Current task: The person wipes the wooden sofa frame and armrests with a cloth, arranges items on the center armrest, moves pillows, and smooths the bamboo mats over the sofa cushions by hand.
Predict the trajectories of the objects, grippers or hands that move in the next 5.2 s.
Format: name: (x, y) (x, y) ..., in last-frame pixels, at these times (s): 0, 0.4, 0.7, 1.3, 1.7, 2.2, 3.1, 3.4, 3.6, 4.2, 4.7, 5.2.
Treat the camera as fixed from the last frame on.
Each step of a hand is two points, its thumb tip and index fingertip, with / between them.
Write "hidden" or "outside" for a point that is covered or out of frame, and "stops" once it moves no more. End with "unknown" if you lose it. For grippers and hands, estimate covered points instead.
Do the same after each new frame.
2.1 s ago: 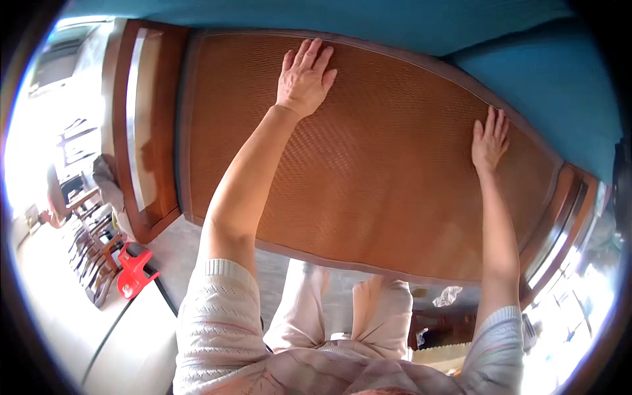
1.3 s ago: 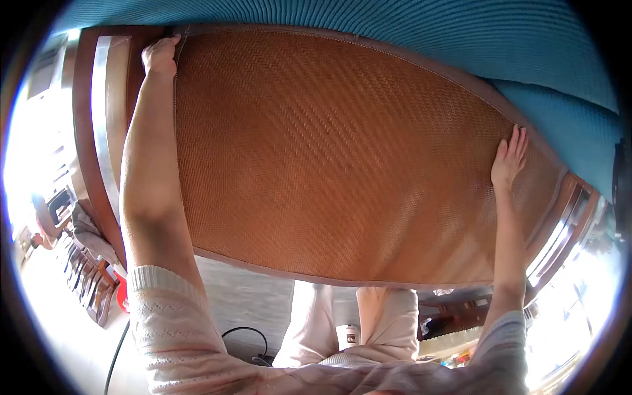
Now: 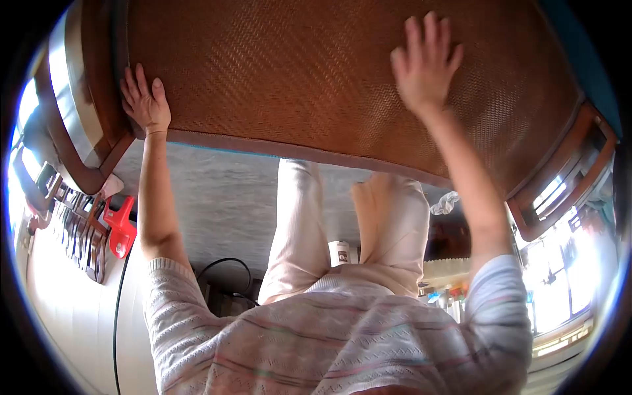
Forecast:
brown bamboo seat mat: (331, 69) (372, 64) (379, 67) (432, 64) (431, 63) (433, 63) (395, 47) (383, 49) (379, 46) (367, 35) (349, 36) (354, 31)
left hand: (161, 77)/(141, 61) (161, 79)/(144, 64) (362, 86)/(366, 57) (510, 83)/(524, 73) (551, 73)/(560, 62) (551, 68)/(561, 59) outside (493, 1)/outside outside outside unknown
right hand: (396, 50)/(409, 19) (376, 75)/(390, 41) (454, 136)/(455, 115) (551, 145)/(555, 143) (575, 96)/(573, 98) (578, 96)/(585, 99) (586, 88)/(585, 77) (546, 40)/(546, 31) outside outside outside unknown

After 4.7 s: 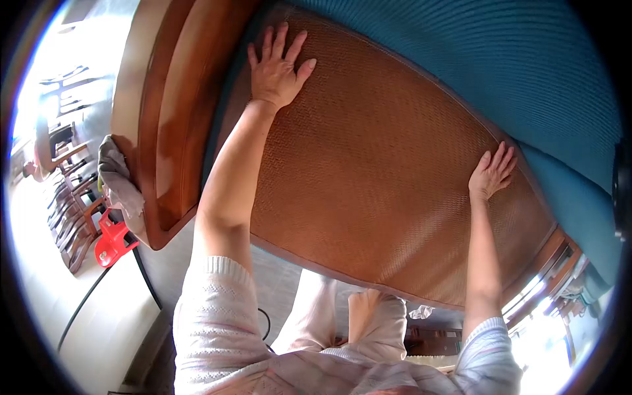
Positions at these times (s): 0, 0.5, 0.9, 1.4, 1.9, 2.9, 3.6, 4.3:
grey-lilac cleaning cloth: (118, 183) (118, 183) (105, 153) (187, 33) (208, 10) (243, 20) (246, 10) (237, 21)
left hand: (314, 61)/(304, 32) (244, 178)/(233, 151) (114, 156)/(107, 148) (197, 33)/(186, 22) (228, 5)/outside (238, 1)/outside outside (244, 17)/outside

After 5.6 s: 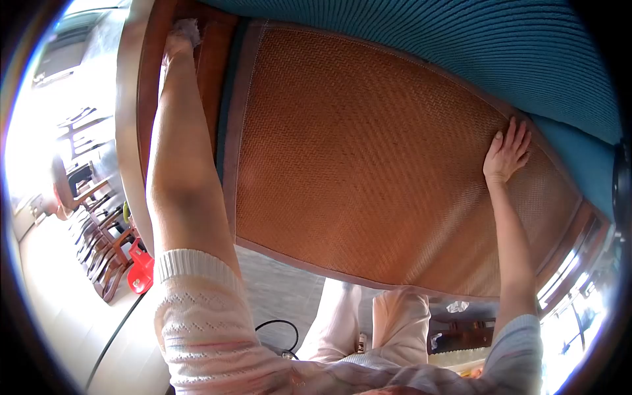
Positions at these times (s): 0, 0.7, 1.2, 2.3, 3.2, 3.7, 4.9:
grey-lilac cleaning cloth: (186, 33) (196, 51) (187, 43) (178, 165) (192, 209) (192, 222) (466, 362)
left hand: (190, 21)/(181, 28) (216, 67)/(218, 52) (180, 39)/(171, 38) (189, 169)/(171, 165) (201, 211)/(182, 210) (202, 227)/(187, 224) (465, 378)/(476, 365)

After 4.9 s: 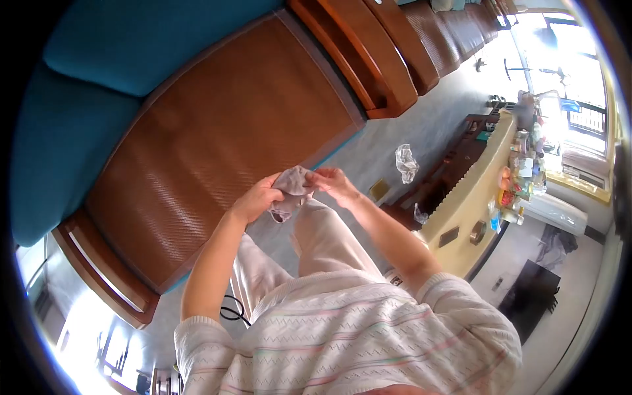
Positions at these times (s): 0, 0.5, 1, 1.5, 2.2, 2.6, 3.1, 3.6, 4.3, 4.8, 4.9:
grey-lilac cleaning cloth: (290, 190) (366, 126) (393, 96) (411, 100) (419, 82) (394, 68) stops
left hand: (282, 199)/(297, 179) (354, 130)/(365, 121) (396, 85)/(397, 78) (417, 89)/(413, 82) (418, 70)/(420, 66) (383, 51)/(377, 45) (324, 6)/(320, 4) outside outside outside outside
right hand: (308, 174)/(309, 182) (395, 111)/(396, 117) (413, 70)/(410, 73) (369, 2)/outside outside outside outside outside outside outside outside

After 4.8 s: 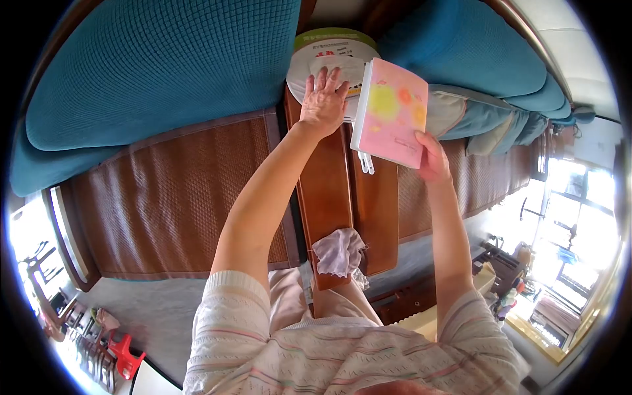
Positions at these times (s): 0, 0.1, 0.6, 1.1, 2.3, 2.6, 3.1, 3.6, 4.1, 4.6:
pink notebook: (392, 112) (392, 109) (357, 75) (339, 62) (340, 66) (340, 67) (343, 59) (343, 54) (345, 78) (338, 48)
white round fan with red and black characters: (333, 75) (333, 75) (333, 75) (333, 75) (333, 75) (327, 83) (328, 88) (334, 88) (326, 176) (271, 181)
left hand: (344, 101)/(346, 83) (341, 106)/(346, 87) (316, 106)/(312, 91) (314, 101)/(307, 84) (344, 138)/(341, 141) (367, 149)/(354, 155) (364, 147)/(364, 157) (373, 164)/(378, 158) (321, 282)/(325, 276) (294, 279)/(296, 277)
right hand: (418, 132)/(403, 120) (418, 130)/(403, 118) (384, 85)/(374, 79) (363, 68)/(355, 67) (352, 64)/(353, 66) (352, 67)/(355, 68) (357, 55)/(354, 55) (365, 48)/(358, 50) (366, 73)/(359, 73) (360, 151)/(376, 154)

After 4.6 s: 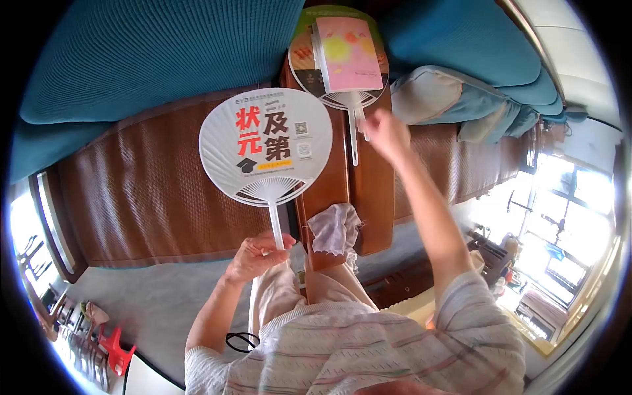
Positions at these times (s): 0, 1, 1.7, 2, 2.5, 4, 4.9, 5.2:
grey-lilac cleaning cloth: (335, 229) (335, 229) (335, 229) (335, 229) (335, 229) (335, 229) (318, 97) (331, 243)
white round fan with red and black characters: (266, 145) (254, 150) (339, 78) (374, 38) (363, 15) (344, 29) (350, 85) (350, 85)
green-edged round fans: (321, 59) (324, 52) (325, 122) (327, 67) stops
left hand: (287, 255)/(289, 254) (277, 254)/(280, 251) (343, 198)/(347, 192) (378, 158)/(379, 160) (364, 128)/(362, 130) (343, 54)/(349, 33) (326, 119)/(321, 97) (332, 262)/(337, 246)
right hand: (356, 122)/(373, 127) (359, 117)/(367, 109) (363, 111)/(365, 107) (386, 108)/(368, 108) (363, 68)/(353, 72) (371, 108)/(368, 107) (374, 135)/(381, 119) (373, 132)/(380, 117)

